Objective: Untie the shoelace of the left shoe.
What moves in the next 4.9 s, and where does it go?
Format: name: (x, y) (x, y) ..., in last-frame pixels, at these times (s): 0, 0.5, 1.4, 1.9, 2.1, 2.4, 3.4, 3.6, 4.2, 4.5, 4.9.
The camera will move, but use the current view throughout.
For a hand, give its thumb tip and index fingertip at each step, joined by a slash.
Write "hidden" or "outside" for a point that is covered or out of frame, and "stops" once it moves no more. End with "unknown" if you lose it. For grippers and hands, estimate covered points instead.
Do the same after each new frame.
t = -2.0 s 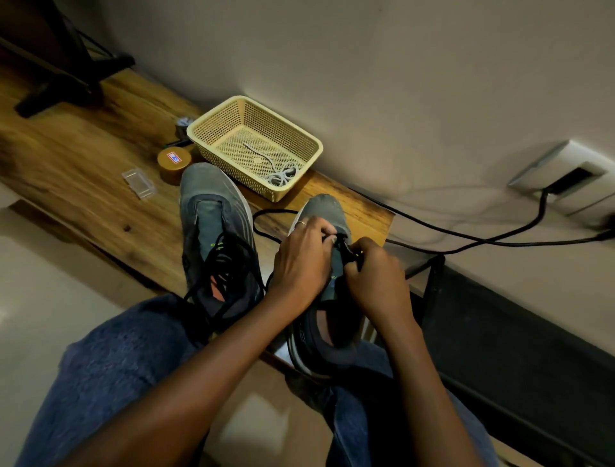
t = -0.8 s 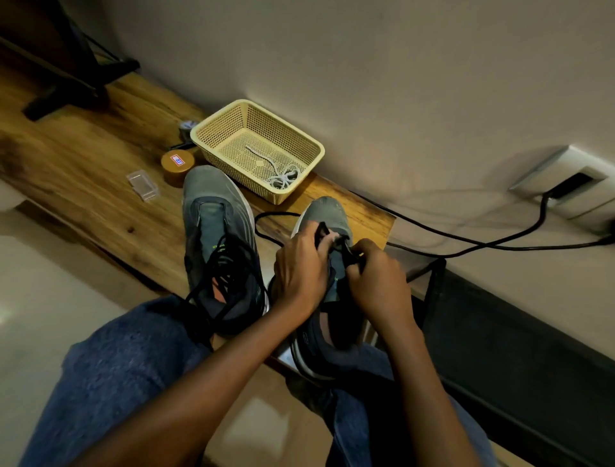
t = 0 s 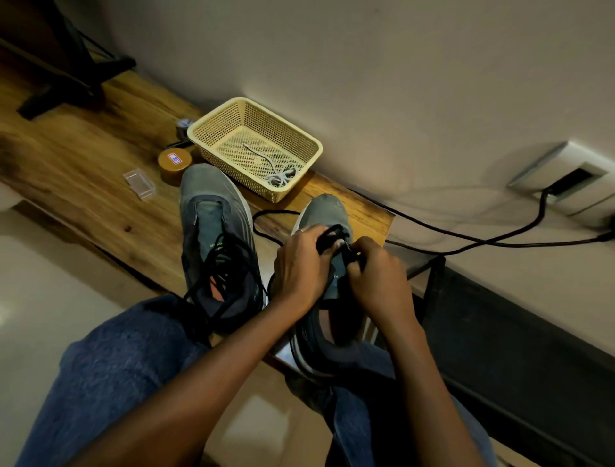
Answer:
black shoelace: (330, 235) (316, 232) (303, 225) (327, 239) (316, 244) (322, 242) (320, 244) (316, 243) (320, 249) (315, 242) (316, 243)
left hand: (337, 238)/(333, 234) (334, 231)/(327, 242) (320, 223)/(284, 188) (333, 265)/(323, 240) (325, 264)/(308, 245) (309, 260)/(300, 252) (309, 248)/(293, 263) (309, 250)/(294, 263) (311, 252)/(294, 264) (303, 247)/(290, 263) (305, 251)/(292, 262)
right hand: (355, 261)/(347, 247) (353, 260)/(346, 246) (349, 254)/(351, 234) (327, 247)/(330, 234) (323, 247)/(326, 244) (347, 235)/(349, 239) (355, 221)/(359, 217) (321, 244)/(328, 237) (321, 254)/(329, 251) (332, 238)/(339, 235) (341, 226)/(343, 227)

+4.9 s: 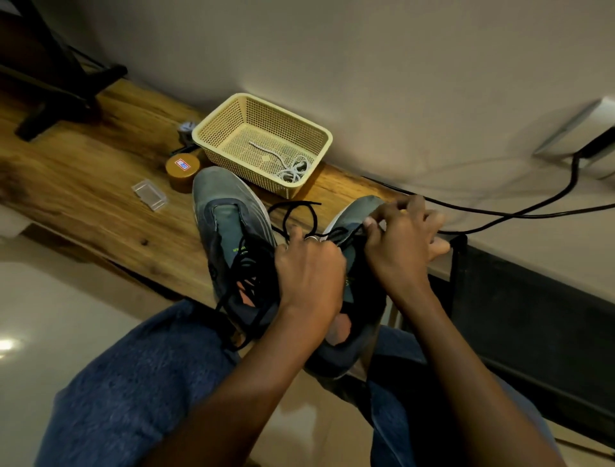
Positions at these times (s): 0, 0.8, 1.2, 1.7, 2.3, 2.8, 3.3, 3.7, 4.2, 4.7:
black shoelace: (342, 235) (339, 236) (336, 237) (343, 234) (347, 231) (353, 221) (346, 230) (337, 231) stops
right hand: (367, 215)/(368, 216) (352, 228)/(354, 231) (344, 229)/(348, 234) (346, 226)/(356, 231) (371, 223)/(365, 216) (378, 212)/(372, 206) (350, 236)/(359, 216) (347, 247)/(352, 239) (340, 232)/(348, 236) (353, 222)/(358, 228)

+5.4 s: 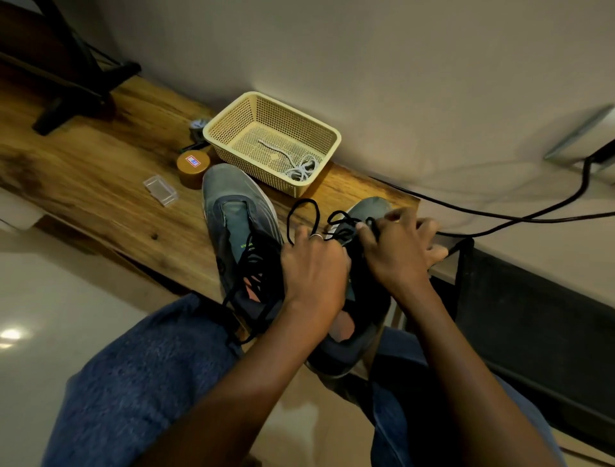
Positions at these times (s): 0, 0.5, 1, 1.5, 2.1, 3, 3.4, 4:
grey and black sneaker: (353, 285) (355, 286) (354, 286) (355, 287) (359, 291) (357, 293) (352, 298) (362, 298)
black shoelace: (343, 226) (347, 226) (347, 224) (356, 223) (390, 252) (378, 245) (379, 247) (374, 247)
left hand: (343, 241)/(325, 254) (343, 239)/(326, 253) (341, 240)/(325, 252) (341, 241)/(324, 255) (366, 242)/(371, 225) (362, 233)/(359, 228) (363, 234)/(351, 237) (364, 234)/(361, 247)
right hand: (360, 220)/(368, 229) (359, 232)/(362, 237) (350, 234)/(355, 240) (400, 214)/(389, 226) (442, 227)/(449, 207) (378, 239)/(386, 238) (369, 245)/(376, 234) (380, 256)/(384, 263)

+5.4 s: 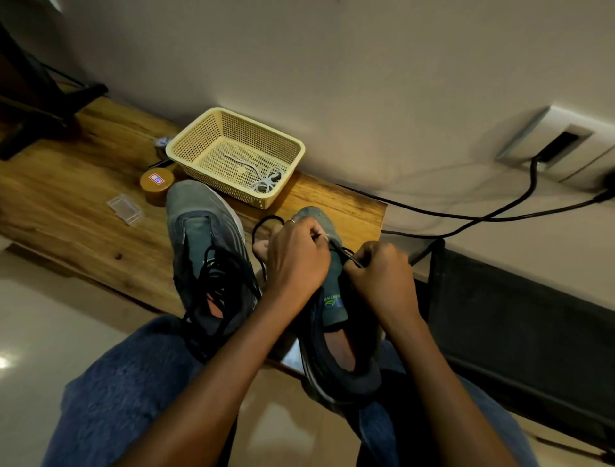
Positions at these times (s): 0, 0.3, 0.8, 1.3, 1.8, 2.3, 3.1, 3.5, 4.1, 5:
black shoelace: (333, 246) (332, 246) (332, 244) (331, 243) (336, 247) (336, 250) (334, 242) (339, 251) (338, 246) (323, 225)
left hand: (320, 226)/(323, 231) (337, 243)/(330, 229) (320, 230)/(319, 226) (312, 227)/(310, 225) (326, 230)/(323, 233) (336, 235)/(330, 232) (329, 223)/(319, 224) (338, 237)/(331, 234) (335, 227)/(326, 225) (324, 229)/(315, 213)

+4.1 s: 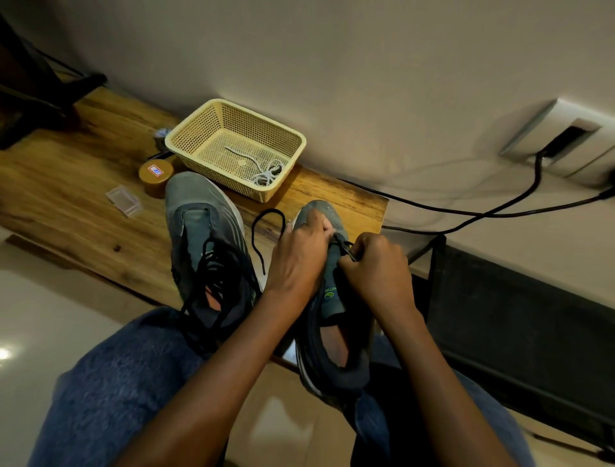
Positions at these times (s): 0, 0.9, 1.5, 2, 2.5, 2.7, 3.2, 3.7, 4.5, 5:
grey and black sneaker: (330, 299) (330, 298) (328, 298) (329, 299) (329, 300) (329, 300) (328, 300) (329, 298) (326, 303) (319, 357)
black shoelace: (337, 240) (322, 218) (330, 232) (342, 246) (339, 244) (338, 244) (338, 244) (333, 244) (331, 243) (325, 293)
left hand: (334, 221)/(326, 218) (324, 222)/(314, 206) (315, 216)/(312, 216) (341, 230)/(330, 229) (338, 243)/(338, 230) (334, 234)/(332, 232) (335, 244)/(338, 230) (337, 237)/(334, 234) (329, 246)/(325, 234) (323, 305)/(325, 281)
right hand: (345, 254)/(353, 260) (348, 252)/(354, 260) (348, 253)/(355, 259) (348, 253)/(353, 259) (346, 255)/(350, 260) (345, 256)/(350, 261) (347, 255)/(353, 261) (348, 254)/(356, 262) (348, 260)/(355, 270) (339, 341)/(331, 319)

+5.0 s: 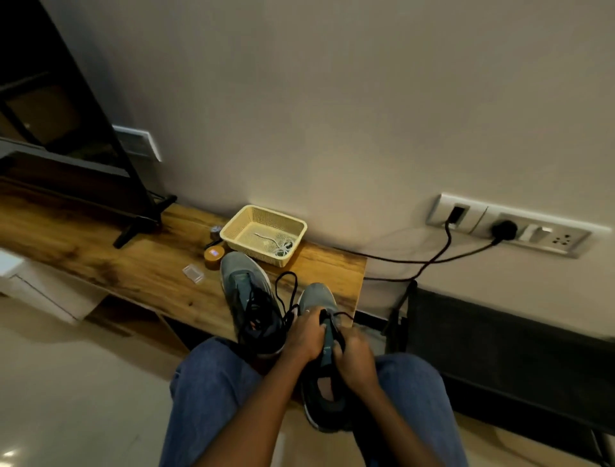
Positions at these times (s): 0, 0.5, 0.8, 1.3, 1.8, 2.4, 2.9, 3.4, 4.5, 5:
black shoelace: (325, 316) (328, 329) (328, 323) (334, 327) (333, 326) (301, 312) (295, 318) (300, 324) (307, 317) (309, 318)
left hand: (324, 322)/(325, 309) (329, 331)/(328, 325) (327, 317)/(322, 321) (326, 316)/(325, 321) (327, 317)/(323, 320) (306, 309)/(303, 313) (296, 324)/(297, 309) (321, 355)/(309, 329) (314, 349)/(308, 324) (314, 349)/(309, 326)
right hand: (335, 343)/(330, 332) (331, 345)/(335, 338) (341, 343)/(338, 340) (343, 343)/(342, 338) (345, 343)/(342, 337) (346, 343)/(345, 341) (328, 330)/(330, 319) (326, 326)/(325, 323) stops

